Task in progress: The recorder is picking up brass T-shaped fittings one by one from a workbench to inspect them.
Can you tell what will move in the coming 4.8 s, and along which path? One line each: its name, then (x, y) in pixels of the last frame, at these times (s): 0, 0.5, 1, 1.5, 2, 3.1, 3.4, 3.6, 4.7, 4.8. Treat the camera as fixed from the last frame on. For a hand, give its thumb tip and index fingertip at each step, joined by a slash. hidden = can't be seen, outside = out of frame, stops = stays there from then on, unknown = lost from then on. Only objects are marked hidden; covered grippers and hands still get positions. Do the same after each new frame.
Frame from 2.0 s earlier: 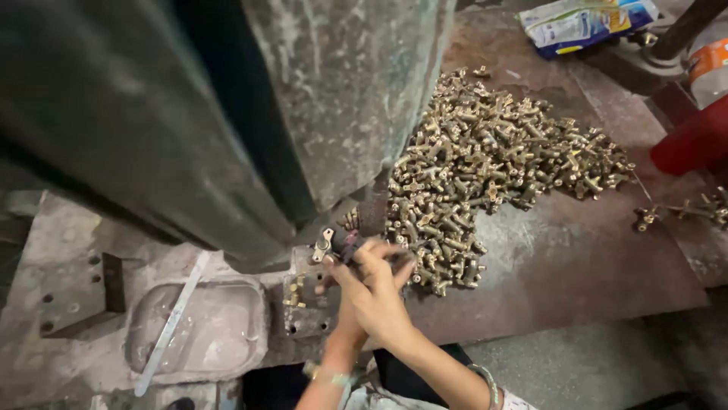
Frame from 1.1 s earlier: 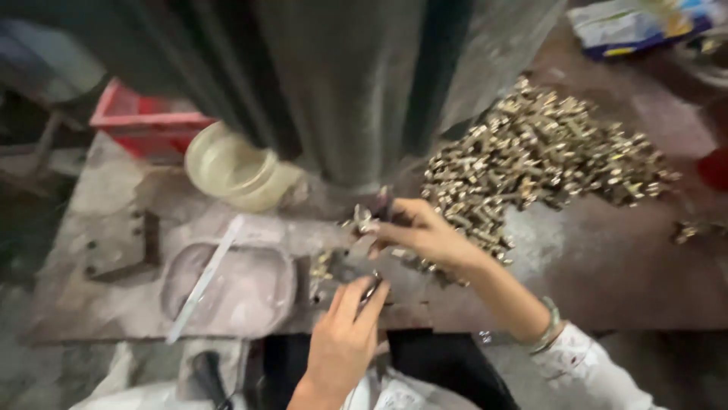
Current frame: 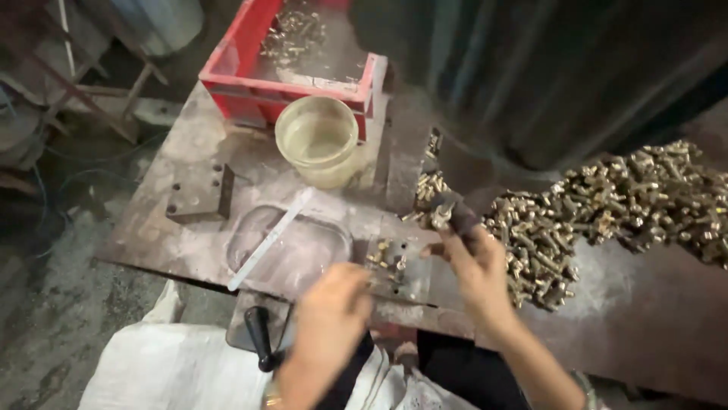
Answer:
dark purple rag: (458, 214) (457, 216) (456, 212) (455, 213) (456, 216) (446, 256) (435, 354) (424, 271) (456, 223) (456, 219)
brass T-shaped fitting: (441, 216) (440, 217) (438, 214) (435, 215) (437, 216) (426, 253) hidden hidden hidden hidden
small brass pin: hidden (333, 274) (388, 286) hidden hidden hidden hidden hidden hidden hidden
left hand: (364, 295)/(366, 275) (327, 277)/(330, 271) (385, 302)/(381, 294) (396, 286)/(385, 274) (391, 271)/(380, 245) (384, 271)/(396, 249) (391, 343)/(394, 331) (314, 212)/(297, 184) (466, 280)/(466, 271) (460, 290)/(460, 277)
right hand: (446, 232)/(436, 219) (442, 234)/(432, 229) (441, 230)/(432, 224) (439, 231)/(430, 220) (441, 233)/(431, 223) (434, 271)/(429, 272) (444, 375)/(449, 363) (446, 309)/(443, 298) (440, 233)/(433, 228) (445, 230)/(436, 224)

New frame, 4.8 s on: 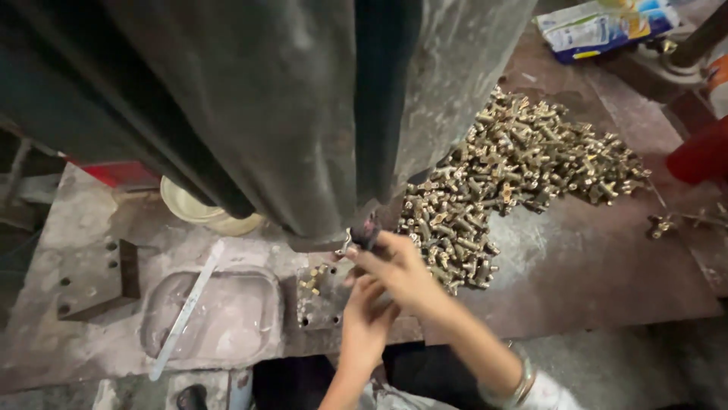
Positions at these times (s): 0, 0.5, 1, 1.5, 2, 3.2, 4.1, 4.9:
dark purple rag: (365, 233) (370, 218) (362, 220) (369, 228) (366, 228) (365, 233) (369, 286) (377, 243)
brass T-shaped fitting: (312, 281) (312, 281) (312, 281) (312, 281) (312, 281) (314, 288) hidden (360, 246)
left hand: (395, 296)/(394, 283) (362, 323)/(368, 290) (387, 274)/(384, 268) (252, 348)/(257, 327) (255, 333)/(253, 322) (318, 293)/(306, 273) (328, 295)/(320, 278) (356, 267)/(341, 243)
right hand: (357, 248)/(348, 243) (357, 246)/(343, 244) (354, 248)/(343, 247) (363, 245)/(357, 242) (362, 250)/(350, 247) (358, 248)/(348, 244) (364, 286)/(362, 285) (370, 266)/(361, 249)

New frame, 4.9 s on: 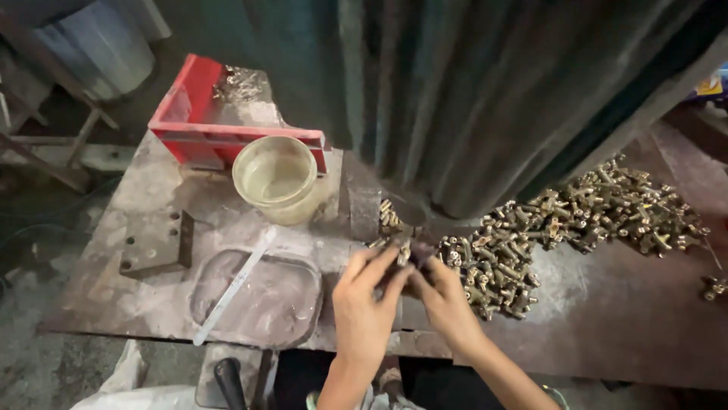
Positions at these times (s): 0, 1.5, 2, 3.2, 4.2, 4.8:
dark purple rag: (420, 252) (421, 231) (417, 232) (410, 237) (414, 237) (415, 241)
brass T-shaped fitting: (367, 281) (367, 281) (367, 281) (367, 281) hidden (354, 317)
small brass pin: hidden (421, 296) hidden (325, 317) hidden hidden
left hand: (406, 270)/(395, 244) (394, 328)/(406, 297) (440, 300)/(445, 288) (312, 333)/(310, 319) (361, 285)/(361, 257) (360, 329)/(349, 306)
right hand: (410, 272)/(402, 255) (416, 250)/(401, 249) (408, 250)/(395, 249) (405, 256)/(393, 246) stops

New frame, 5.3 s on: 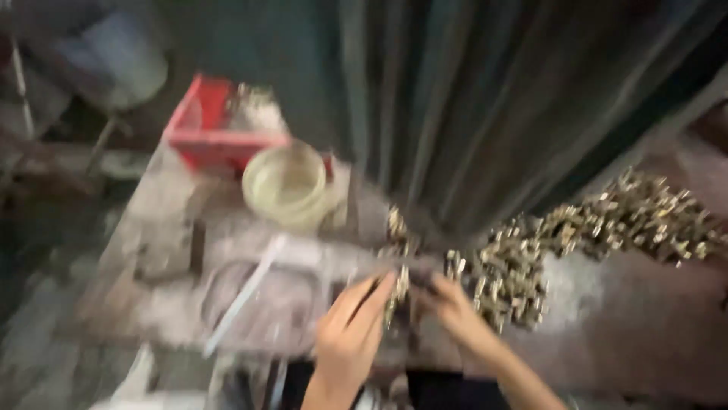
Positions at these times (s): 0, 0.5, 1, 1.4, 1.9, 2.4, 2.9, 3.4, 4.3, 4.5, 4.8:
dark purple rag: (422, 280) (420, 331) (431, 239) (436, 245) (432, 227) (438, 243) (431, 236) (429, 240) (431, 236) (431, 235) (424, 243)
brass T-shaped fitting: (366, 299) (367, 285) (415, 241) (406, 251) (406, 237) (415, 251) (412, 241) (416, 245) (416, 239) (413, 237) (411, 250)
brass T-shaped fitting: hidden hidden hidden hidden (443, 302) (423, 298) (393, 291) stops
left hand: (377, 305)/(390, 279) (319, 311)/(321, 292) (416, 262)/(405, 237) (439, 310)/(443, 300) (439, 313)/(438, 295) (404, 349)/(421, 318) (446, 308)/(447, 305) (296, 319)/(303, 310) (386, 328)/(380, 317) (373, 313)/(366, 304) (362, 306)/(365, 280)
right hand: (424, 294)/(416, 273) (433, 347)/(431, 336) (415, 267)/(407, 253) (419, 256)/(411, 250) (423, 248)/(414, 245) (429, 251)/(413, 246) (415, 261)/(402, 256) (420, 256)/(408, 251) (419, 255)/(409, 247) (418, 253)/(410, 246) (417, 259)/(405, 251)

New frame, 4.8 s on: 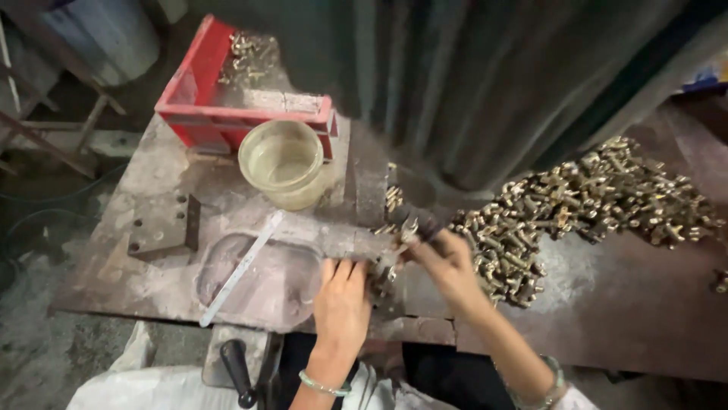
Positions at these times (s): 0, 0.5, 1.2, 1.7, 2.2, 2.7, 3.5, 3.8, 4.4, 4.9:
dark purple rag: (422, 225) (430, 223) (416, 306) (409, 265) (429, 235) (431, 220) (435, 208) stops
brass T-shaped fitting: (368, 269) (368, 273) (368, 264) (368, 264) (410, 225) (401, 220) (408, 221) (407, 218) (399, 217) (404, 220)
brass T-shaped fitting: hidden hidden hidden hidden hidden hidden (441, 271) (452, 260) (472, 258) (412, 273)
left hand: (359, 288)/(363, 263) (368, 281)/(357, 259) (387, 299)/(382, 285) (363, 264)/(354, 246) (421, 238)/(413, 218) (441, 279)/(445, 252) (394, 308)/(414, 278) (417, 290)/(424, 269) (416, 303)/(443, 271) (379, 288)/(379, 260)
right hand: (414, 241)/(403, 233) (419, 240)/(408, 238) (408, 316)/(408, 304) (420, 297)/(410, 270) (417, 246)/(409, 236) (412, 238)/(406, 231) (427, 230)/(416, 229) (429, 229)/(412, 224) (422, 229)/(407, 220) (424, 230)/(410, 230)

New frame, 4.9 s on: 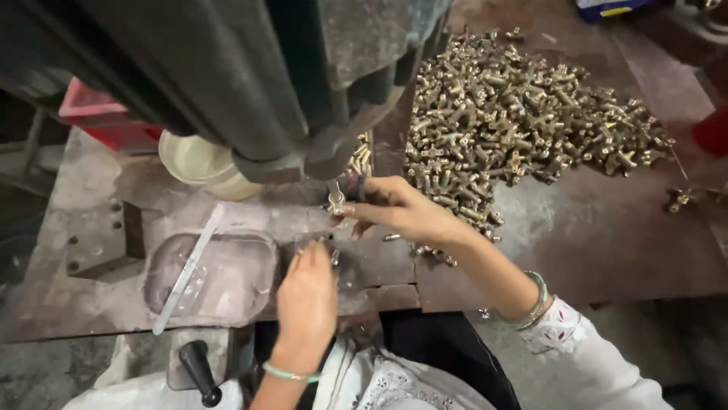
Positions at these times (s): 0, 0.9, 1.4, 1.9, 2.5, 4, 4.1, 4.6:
dark purple rag: (353, 187) (360, 200) (359, 198) (360, 196) (358, 194) (337, 253) (336, 251) (370, 197)
brass T-shaped fitting: (308, 249) (308, 249) (308, 249) (308, 249) (318, 258) (308, 251) (308, 251) (348, 203)
brass T-shaped fitting: (333, 257) (311, 256) stops
left hand: (327, 274)/(322, 246) (261, 289)/(265, 281) (312, 307)/(304, 297) (333, 280)/(318, 272) (324, 271)/(317, 253) (172, 189)/(151, 160) (223, 218)/(216, 194) (341, 218)/(330, 204)
right hand: (347, 210)/(337, 212) (346, 215)/(336, 206) (345, 216)/(336, 215) (348, 217)/(341, 218) (345, 214)/(336, 213) (373, 285)/(361, 273) (368, 277)/(352, 263) (354, 217)/(348, 206)

